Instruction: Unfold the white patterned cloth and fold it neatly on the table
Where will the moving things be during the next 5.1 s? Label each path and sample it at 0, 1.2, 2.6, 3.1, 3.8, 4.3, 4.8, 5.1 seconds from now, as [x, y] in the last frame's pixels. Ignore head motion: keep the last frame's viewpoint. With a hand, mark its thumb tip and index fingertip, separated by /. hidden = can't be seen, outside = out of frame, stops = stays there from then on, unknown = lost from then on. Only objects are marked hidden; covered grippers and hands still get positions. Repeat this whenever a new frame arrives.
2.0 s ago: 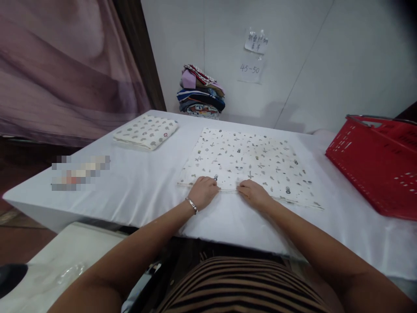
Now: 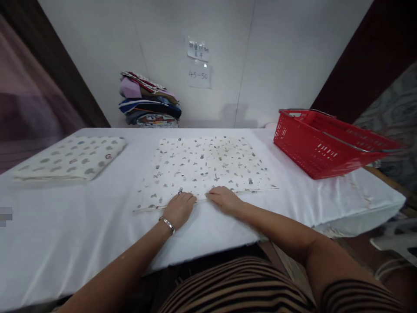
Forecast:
white cloth with small scattered prints: [203, 164] [202, 165] [212, 164] [212, 164] [213, 164] [208, 164] [202, 164] [201, 162]
left hand: [190, 204]/[195, 203] [195, 203]/[197, 200] [186, 209]/[191, 209] [140, 187]/[142, 186] [150, 180]/[145, 179] [151, 180]/[152, 176] [146, 176]/[150, 177] [146, 170]/[149, 172]
right hand: [212, 200]/[206, 199] [280, 180]/[278, 182] unknown

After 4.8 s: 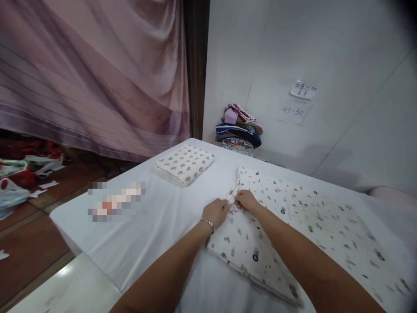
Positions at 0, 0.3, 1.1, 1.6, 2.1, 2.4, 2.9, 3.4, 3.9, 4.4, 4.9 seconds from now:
white cloth with small scattered prints: [295, 226] [293, 222] [291, 220] [290, 219] [293, 218] [293, 216] [287, 217] [290, 219] [289, 219] [290, 219] [285, 216]
left hand: [229, 205]/[228, 206] [228, 196]/[228, 198] [228, 195]/[230, 194] [229, 194]/[230, 195] [226, 195]/[227, 196] [227, 195]/[228, 196] [229, 195]/[230, 196] [231, 194]/[232, 195] [234, 195]/[235, 195] [233, 195]/[234, 194] [231, 193]/[231, 197]
right hand: [235, 198]/[236, 199] [235, 196]/[236, 196] [236, 194]/[237, 193] [237, 188]/[236, 189] [261, 190]/[267, 185] [264, 188]/[267, 184] [239, 182]/[235, 184] [243, 181]/[238, 180] [244, 180]/[241, 176] [240, 179]/[238, 174] unknown

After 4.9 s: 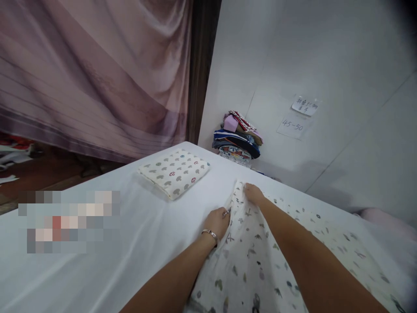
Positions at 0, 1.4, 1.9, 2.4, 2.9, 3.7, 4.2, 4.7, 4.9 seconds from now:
white cloth with small scattered prints: [293, 252] [291, 244] [290, 241] [289, 242] [291, 244] [289, 243] [293, 248] stops

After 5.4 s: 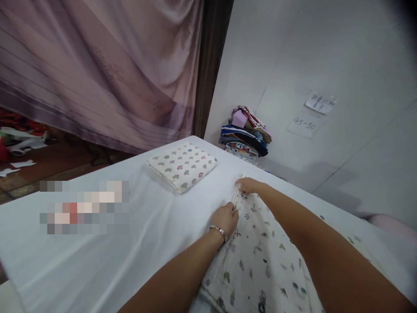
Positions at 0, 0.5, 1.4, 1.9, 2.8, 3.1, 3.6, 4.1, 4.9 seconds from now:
left hand: [235, 211]/[234, 212] [238, 212]/[237, 213] [239, 214]/[237, 215] [239, 214]/[237, 216] [239, 214]/[237, 215] [238, 214]/[237, 214] [238, 214]/[236, 217] [236, 213]/[233, 215] [238, 215]/[238, 219]
right hand: [241, 190]/[236, 184] [246, 190]/[237, 185] [246, 186]/[239, 180] [245, 185]/[242, 184] [245, 182]/[245, 182] [241, 180]/[244, 180] [243, 185]/[239, 183] [242, 184]/[239, 183] [247, 183]/[244, 182]

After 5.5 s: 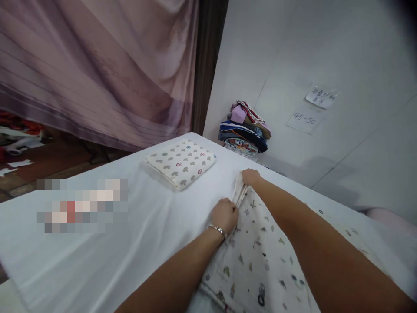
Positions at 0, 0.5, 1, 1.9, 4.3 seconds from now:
white cloth with small scattered prints: [298, 243] [299, 242] [297, 240] [304, 248] [312, 256]
left hand: [235, 208]/[235, 212] [233, 209]/[235, 213] [232, 208]/[235, 211] [230, 207]/[231, 202] [232, 208]/[232, 202]
right hand: [245, 180]/[243, 177] [240, 180]/[240, 178] [236, 177]/[239, 175] [284, 217]/[285, 209] [341, 259]/[338, 245]

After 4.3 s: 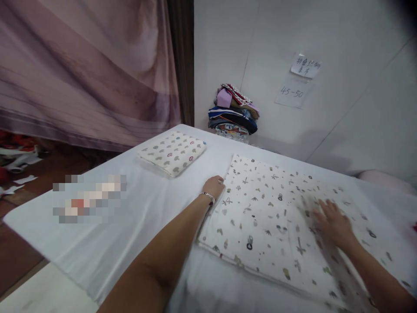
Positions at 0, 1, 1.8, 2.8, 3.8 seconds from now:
white cloth with small scattered prints: [293, 213] [298, 218] [301, 224] [326, 258] [326, 257]
left hand: [223, 186]/[223, 182] [224, 187]/[223, 182] [225, 187]/[223, 182] [197, 252]/[197, 250] [197, 249]/[195, 253]
right hand: [319, 212]/[320, 202] [228, 232]/[230, 210] [212, 277]/[213, 239] [211, 249]/[208, 250] [208, 256]/[206, 252]

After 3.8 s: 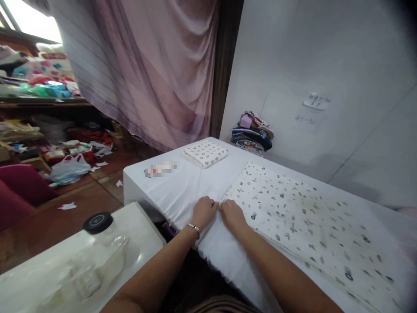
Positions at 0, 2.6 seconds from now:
white cloth with small scattered prints: [301, 219] [291, 204]
left hand: [217, 202]/[214, 208] [226, 203]/[219, 209]
right hand: [223, 209]/[221, 209] outside

